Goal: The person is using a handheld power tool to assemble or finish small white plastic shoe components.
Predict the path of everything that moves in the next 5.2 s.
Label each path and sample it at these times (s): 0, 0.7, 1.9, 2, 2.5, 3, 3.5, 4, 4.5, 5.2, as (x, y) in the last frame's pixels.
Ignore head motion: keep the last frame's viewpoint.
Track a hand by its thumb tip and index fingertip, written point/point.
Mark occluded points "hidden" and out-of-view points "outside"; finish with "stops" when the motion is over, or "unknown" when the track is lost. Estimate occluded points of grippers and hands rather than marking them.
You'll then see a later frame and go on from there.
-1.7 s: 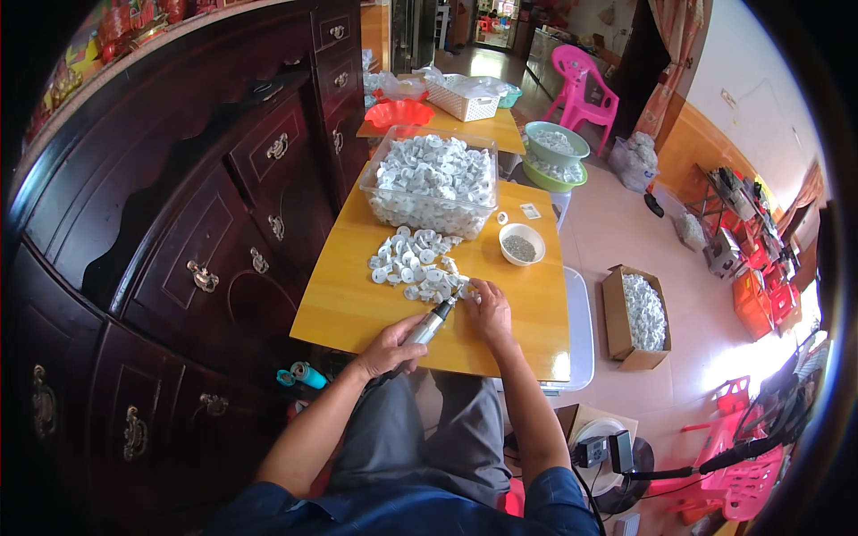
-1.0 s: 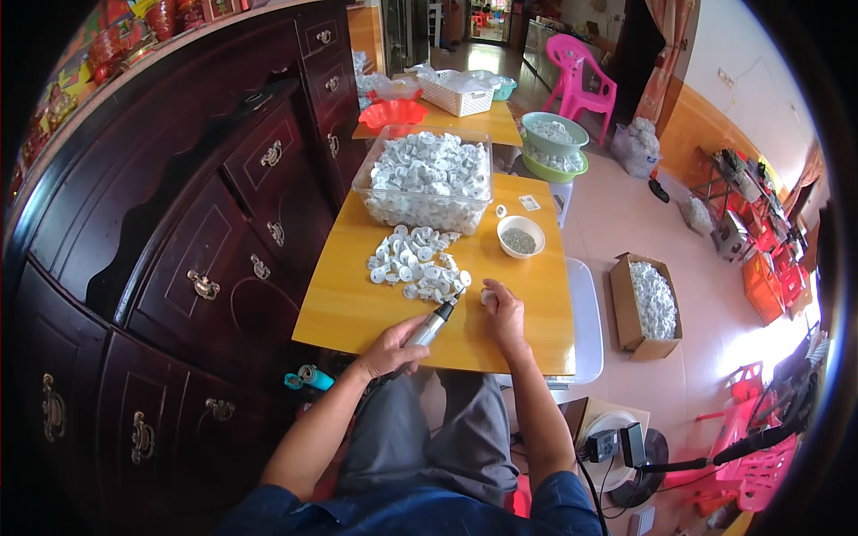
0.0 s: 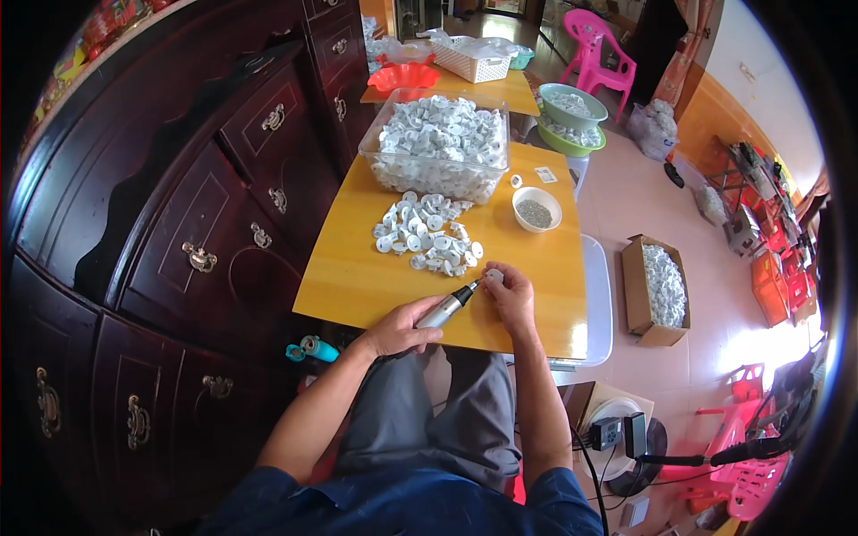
small white plastic part: (495, 276) (491, 276) (516, 278) (534, 281) hidden hidden hidden hidden hidden hidden
right hand: (488, 277)/(487, 265) (484, 279)/(485, 268) (510, 283)/(510, 269) (527, 285)/(528, 269) (533, 209)/(534, 206) (511, 228)/(509, 225) (516, 229)/(517, 226) (527, 219)/(520, 218) (521, 224)/(520, 222) (525, 212)/(524, 211)

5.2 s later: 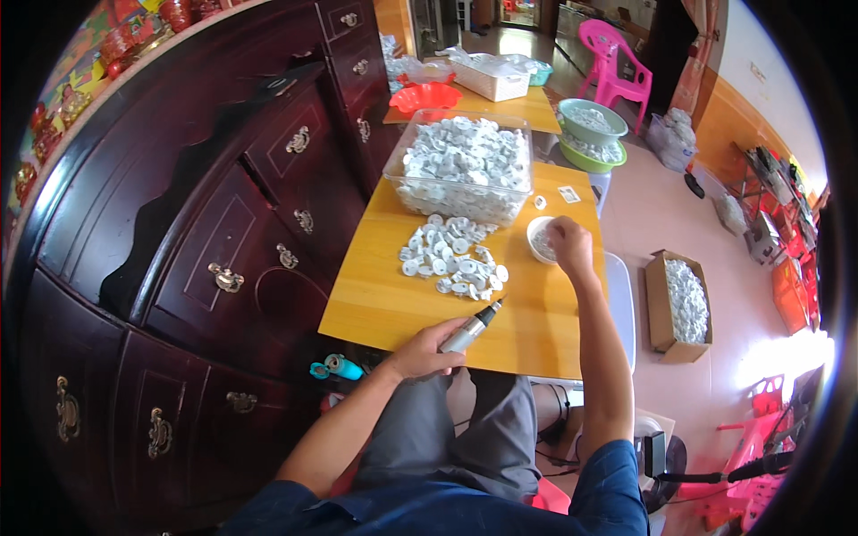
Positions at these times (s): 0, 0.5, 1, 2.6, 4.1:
small white plastic part: hidden (501, 273) (501, 273) (513, 292) (520, 297)
right hand: (549, 233)/(548, 231) (513, 284)/(513, 281) (510, 286)/(508, 283) (509, 294)/(511, 284) (516, 300)/(517, 291)

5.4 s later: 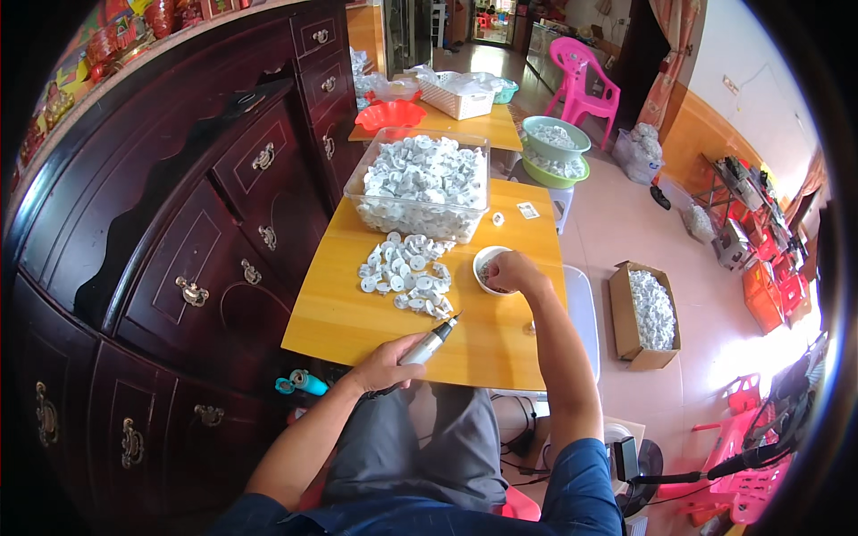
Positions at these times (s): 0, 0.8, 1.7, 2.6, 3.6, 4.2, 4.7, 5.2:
right hand: (495, 285)/(493, 281) (470, 287)/(468, 294) (457, 301)/(450, 303) (445, 305)/(446, 298) (469, 313)/(470, 308) stops

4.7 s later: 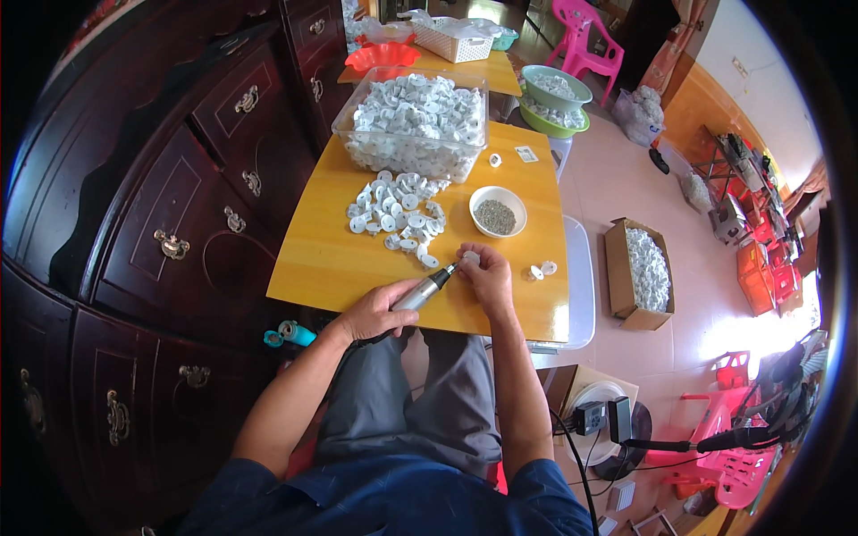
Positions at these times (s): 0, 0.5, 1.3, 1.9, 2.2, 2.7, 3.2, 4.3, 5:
small white plastic part: (471, 257) (468, 256) (469, 260) (513, 269) (518, 275) stops
right hand: (464, 259)/(462, 250) (462, 259)/(460, 250) (460, 263)/(459, 253) (506, 268)/(505, 259) (522, 231)/(520, 223) (493, 218)/(492, 218) (493, 219)/(494, 216) (458, 238)/(458, 237) (457, 241)/(460, 234)

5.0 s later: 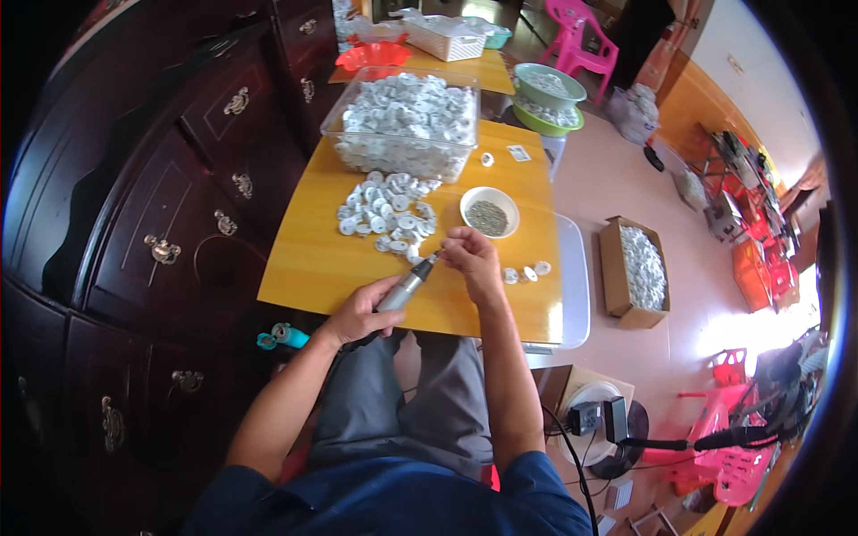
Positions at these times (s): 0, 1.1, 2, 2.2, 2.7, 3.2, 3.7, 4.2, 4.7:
small white plastic part: hidden hidden (458, 254) (457, 254) (455, 253) (455, 255) (468, 256) (511, 274) (508, 274)
right hand: (446, 241)/(449, 235) (419, 268)/(429, 264) (455, 252)/(454, 242) (454, 252)/(453, 242) (452, 255)/(452, 242) (447, 258)/(448, 246) (463, 259)/(461, 249) (517, 283)/(517, 273) (492, 209)/(488, 203)

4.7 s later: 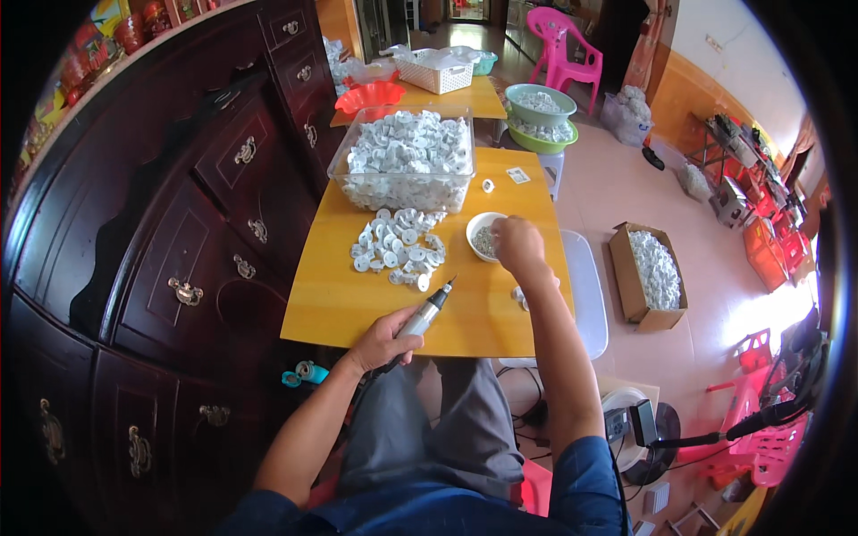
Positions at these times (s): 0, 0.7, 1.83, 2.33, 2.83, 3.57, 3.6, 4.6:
silver electric screwdriver: (421, 318) (425, 317) (419, 323) (409, 329) (376, 312) (420, 317) stops
small white plastic part: (422, 283) (422, 283) (422, 283) (422, 283) (423, 279) (473, 281) stops
left hand: (424, 340)/(430, 308) (426, 342)/(434, 312) (420, 348)/(428, 311) (409, 353)/(416, 314) (384, 334)/(385, 297) (418, 341)/(426, 305) stops
right hand: (499, 233)/(495, 228) (490, 242)/(492, 237) (459, 274)/(458, 270) (448, 280)/(447, 274) (427, 280)/(431, 268) (469, 280)/(470, 272) (470, 281)/(471, 272) (466, 286)/(467, 274)

